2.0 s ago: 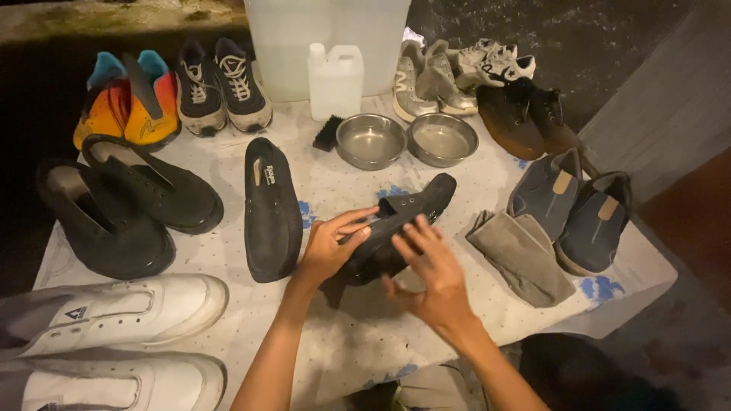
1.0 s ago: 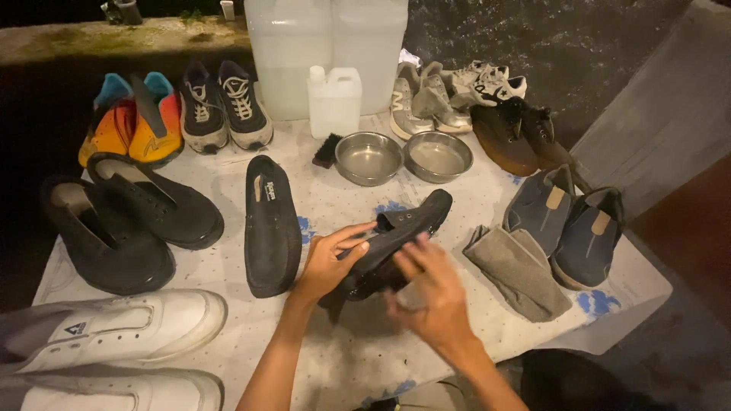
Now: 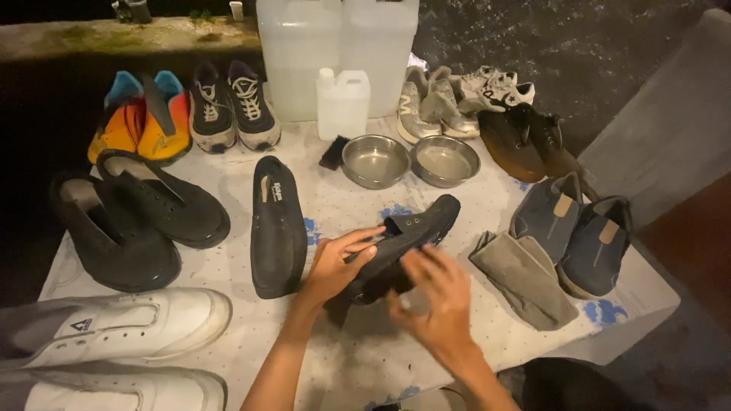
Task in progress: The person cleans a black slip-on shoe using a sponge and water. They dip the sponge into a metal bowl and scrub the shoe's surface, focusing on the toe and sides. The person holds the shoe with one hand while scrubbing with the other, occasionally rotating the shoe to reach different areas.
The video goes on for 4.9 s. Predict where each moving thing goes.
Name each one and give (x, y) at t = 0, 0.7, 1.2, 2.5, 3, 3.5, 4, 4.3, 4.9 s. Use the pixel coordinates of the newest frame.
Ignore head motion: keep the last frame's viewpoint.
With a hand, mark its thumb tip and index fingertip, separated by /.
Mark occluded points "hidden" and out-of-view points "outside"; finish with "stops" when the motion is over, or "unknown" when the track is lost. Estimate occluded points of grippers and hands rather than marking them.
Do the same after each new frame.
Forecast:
small dark scrubbing brush: (405, 279) (405, 279) (380, 296) (417, 270) (439, 252) (389, 291) (400, 280) (413, 271) (417, 271)
right hand: (392, 291)/(405, 258) (388, 294)/(403, 259) (361, 333)/(375, 282) (399, 288)/(415, 253) (421, 267)/(437, 239) (371, 311)/(384, 276) (384, 295)/(405, 261) (395, 285)/(414, 255) (394, 286)/(420, 253)

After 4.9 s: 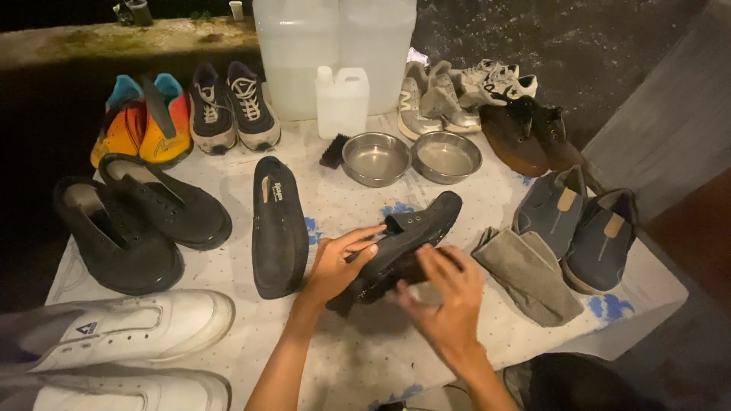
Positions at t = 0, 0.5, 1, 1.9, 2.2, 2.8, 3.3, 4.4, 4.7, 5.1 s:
small dark scrubbing brush: (418, 269) (388, 290) (436, 257) (461, 229) (470, 223) (464, 229) (469, 213) (466, 205) (466, 205) (470, 201)
right hand: (395, 285)/(420, 251) (371, 308)/(391, 272) (411, 273)/(437, 241) (445, 240)/(461, 213) (450, 235)/(467, 209) (449, 241)/(460, 217) (455, 223)/(468, 197) (454, 216)/(461, 191) (454, 217)/(461, 192) (463, 209)/(464, 189)

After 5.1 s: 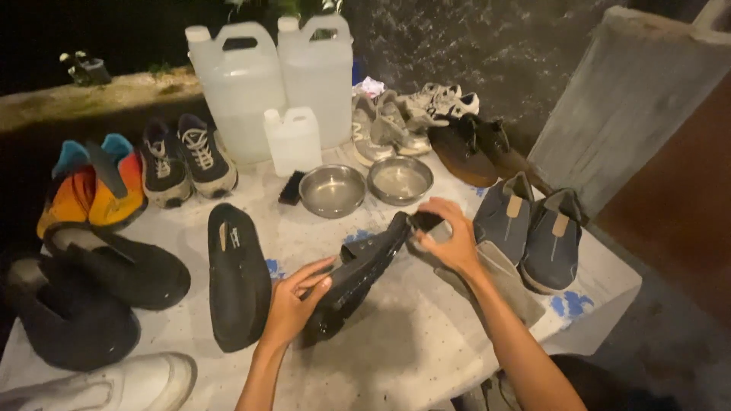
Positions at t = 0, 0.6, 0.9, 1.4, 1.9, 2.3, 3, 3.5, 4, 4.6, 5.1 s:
small dark scrubbing brush: (425, 221) (414, 237) (406, 252) (416, 242) (394, 267) (402, 265) (346, 317) (343, 326) (337, 329) (354, 316) (354, 322)
right hand: (419, 230)/(417, 211) (405, 250)/(407, 222) (396, 268)/(401, 236) (401, 255)/(411, 226) (383, 283)/(390, 250) (379, 286)/(384, 254) (336, 346)/(369, 290) (327, 364)/(336, 312) (317, 346)/(325, 320) (336, 338)/(345, 309) (335, 351)/(338, 315)

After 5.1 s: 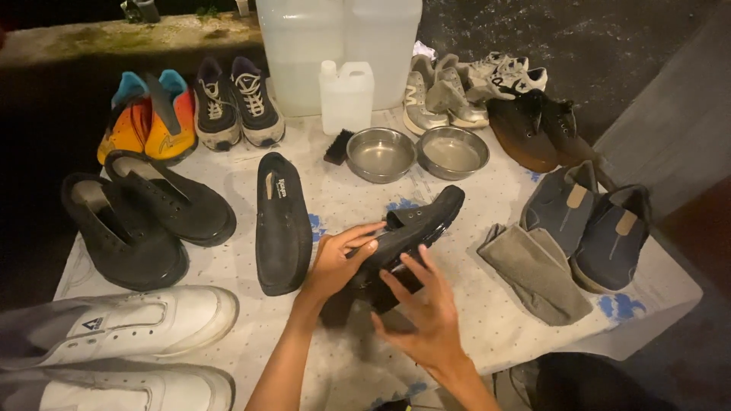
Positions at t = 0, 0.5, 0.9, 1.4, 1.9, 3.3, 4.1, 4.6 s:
small dark scrubbing brush: (396, 287) (416, 265) (407, 270) (441, 242) (434, 247) (448, 232) (473, 204) (467, 209)
right hand: (373, 312)/(382, 277) (398, 285)/(409, 253) (386, 294)/(396, 258) (421, 260)/(435, 227) (416, 271)/(425, 235) (433, 251)/(443, 215) (454, 222)/(465, 191) (451, 225)/(461, 194)

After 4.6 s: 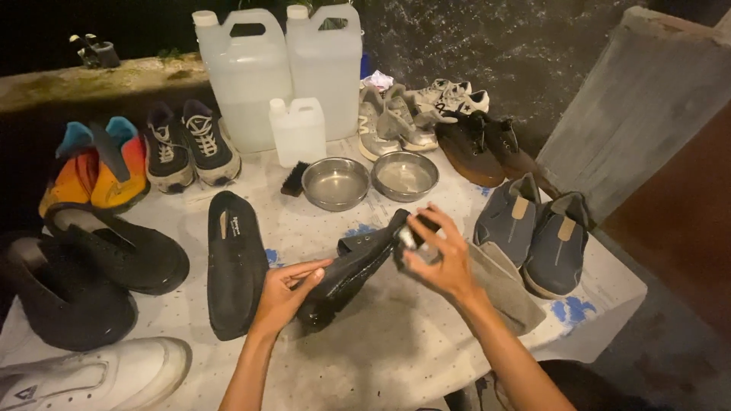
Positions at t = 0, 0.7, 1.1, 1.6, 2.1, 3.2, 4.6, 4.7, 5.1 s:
small dark scrubbing brush: (417, 232) (421, 219) (415, 229) (419, 226) (422, 224) (423, 213) (423, 220) (415, 229) (420, 222)
right hand: (404, 249)/(410, 218) (412, 234)/(419, 205) (410, 247)/(412, 214) (414, 239)/(416, 209) (421, 230)/(417, 209) (420, 223)/(415, 201) (418, 232)/(418, 205) (417, 241)/(410, 216) (412, 239)/(408, 216)

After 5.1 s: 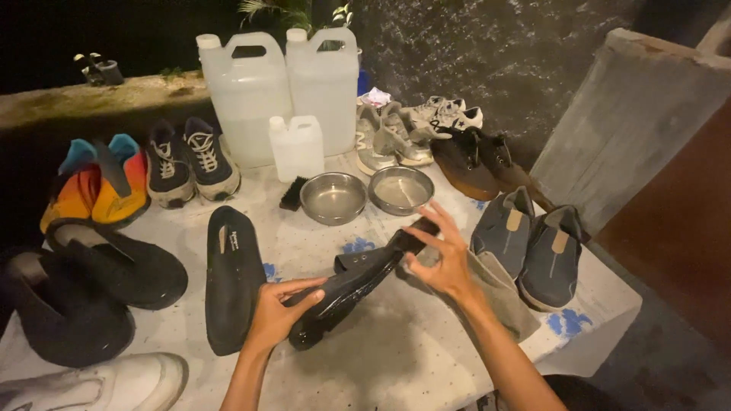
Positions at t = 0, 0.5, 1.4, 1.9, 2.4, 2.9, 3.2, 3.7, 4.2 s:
small dark scrubbing brush: (416, 236) (404, 257) (382, 285) (401, 279) (369, 304) (363, 322) (358, 326) (386, 294) (350, 340)
left hand: (324, 292)/(325, 279) (322, 293)/(324, 281) (324, 294)/(326, 280) (329, 292)/(332, 278) (335, 291)/(337, 278) stops
right hand: (408, 252)/(404, 230) (396, 279)/(392, 252) (363, 310)/(373, 273) (379, 295)/(391, 262) (360, 326)/(375, 280) (348, 346)/(352, 309) (345, 353)/(350, 314) (369, 313)/(378, 280) (332, 368)/(343, 325)

